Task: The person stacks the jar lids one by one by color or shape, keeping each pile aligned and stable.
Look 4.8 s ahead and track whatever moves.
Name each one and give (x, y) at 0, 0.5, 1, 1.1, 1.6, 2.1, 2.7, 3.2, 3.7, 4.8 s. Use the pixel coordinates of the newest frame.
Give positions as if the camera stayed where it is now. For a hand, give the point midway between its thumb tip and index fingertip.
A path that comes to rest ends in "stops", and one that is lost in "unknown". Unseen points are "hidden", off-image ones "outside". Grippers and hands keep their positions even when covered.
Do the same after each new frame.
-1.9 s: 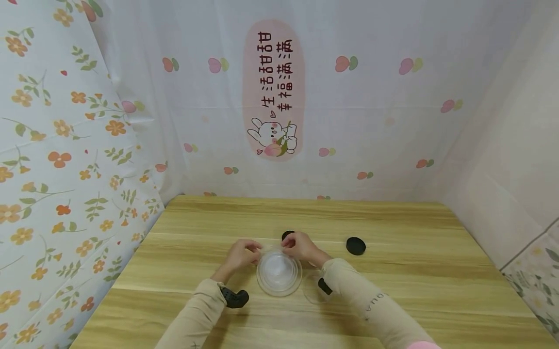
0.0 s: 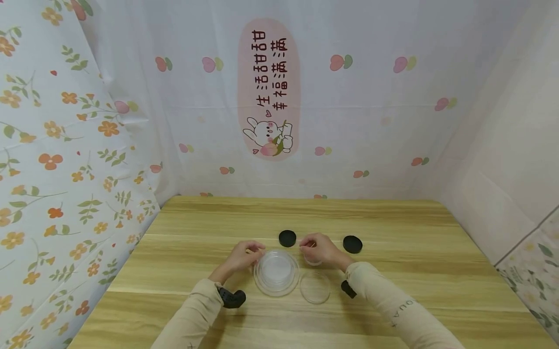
medium clear plastic lid: (315, 287) (315, 287) (315, 287) (315, 287) (315, 287) (315, 287) (315, 287) (320, 287) (325, 285) (329, 281)
left hand: (267, 252) (282, 247) (306, 259) (309, 261) (306, 262) (305, 259) (318, 263) (317, 271) stops
right hand: (303, 250) (316, 255) (325, 261) (326, 264) (325, 268) (326, 270) (329, 274) (329, 275) (332, 272) (338, 269)

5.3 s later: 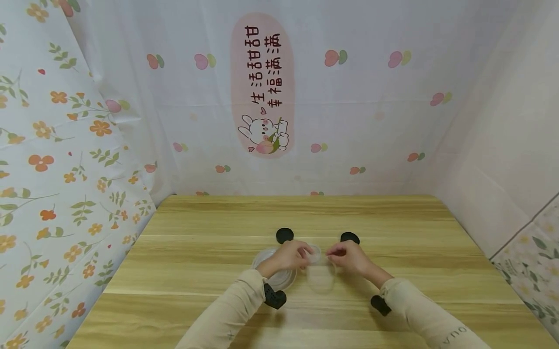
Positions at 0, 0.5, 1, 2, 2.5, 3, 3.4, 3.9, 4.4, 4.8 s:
medium clear plastic lid: (321, 274) (306, 262) (290, 258) (273, 264) stops
left hand: (314, 259) (300, 250) (284, 248) (267, 253) (266, 254) (267, 252) (272, 246) (295, 245) (308, 246) (311, 247)
right hand: (331, 257) (319, 249) (303, 249) (286, 254) (285, 255) (288, 252) (305, 249) (321, 251) stops

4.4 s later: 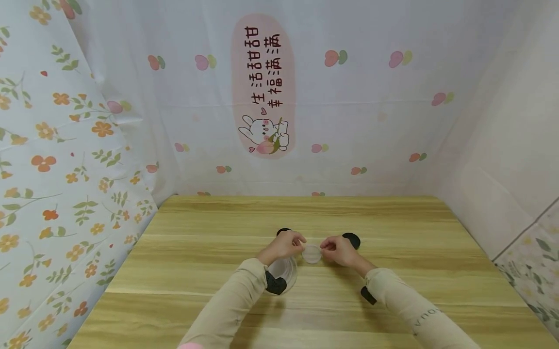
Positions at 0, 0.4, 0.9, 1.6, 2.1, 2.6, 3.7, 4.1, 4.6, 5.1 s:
small clear plastic lid: (312, 254) (312, 254) (314, 253) (319, 258) (320, 257) (321, 251) (294, 247) (283, 248) (276, 254) (274, 258)
left hand: (308, 247) (311, 248) (311, 250) (316, 258) (316, 256) (318, 250) (291, 244) (280, 244) (272, 250) (270, 254)
right hand: (325, 251) (324, 253) (325, 254) (330, 256) (331, 255) (333, 249) (305, 243) (294, 244) (287, 250) (285, 253)

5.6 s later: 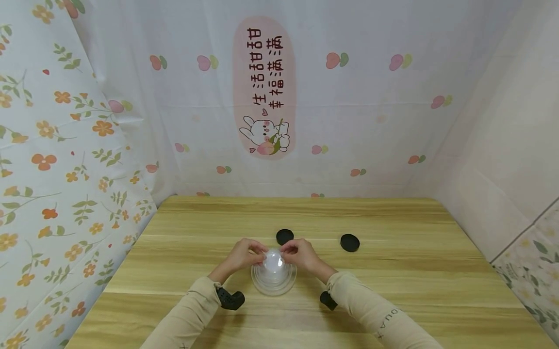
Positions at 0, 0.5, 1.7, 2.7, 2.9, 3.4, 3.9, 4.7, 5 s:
left hand: (269, 257) (268, 259) (269, 258) (283, 252) (293, 250) (324, 247) (340, 240) (345, 247) (346, 248)
right hand: (283, 255) (283, 258) (283, 259) (306, 260) (314, 260) (333, 255) (352, 246) (363, 238) (361, 240)

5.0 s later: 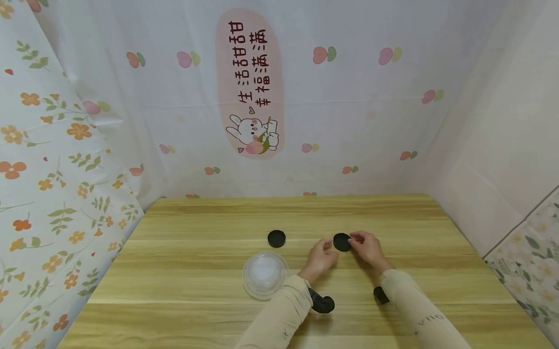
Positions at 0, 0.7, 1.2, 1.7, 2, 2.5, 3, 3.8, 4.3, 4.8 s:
black jar lid: (342, 242) (337, 245) (326, 248) (324, 246) (319, 243) (305, 232) (285, 226) (275, 234) stops
left hand: (339, 248) (334, 248) (325, 249) (322, 245) (316, 241) (301, 230) (282, 223) (271, 234) stops
right hand: (354, 239) (348, 244) (338, 245) (334, 243) (331, 238) (316, 227) (297, 223) (287, 232) (285, 232) unknown

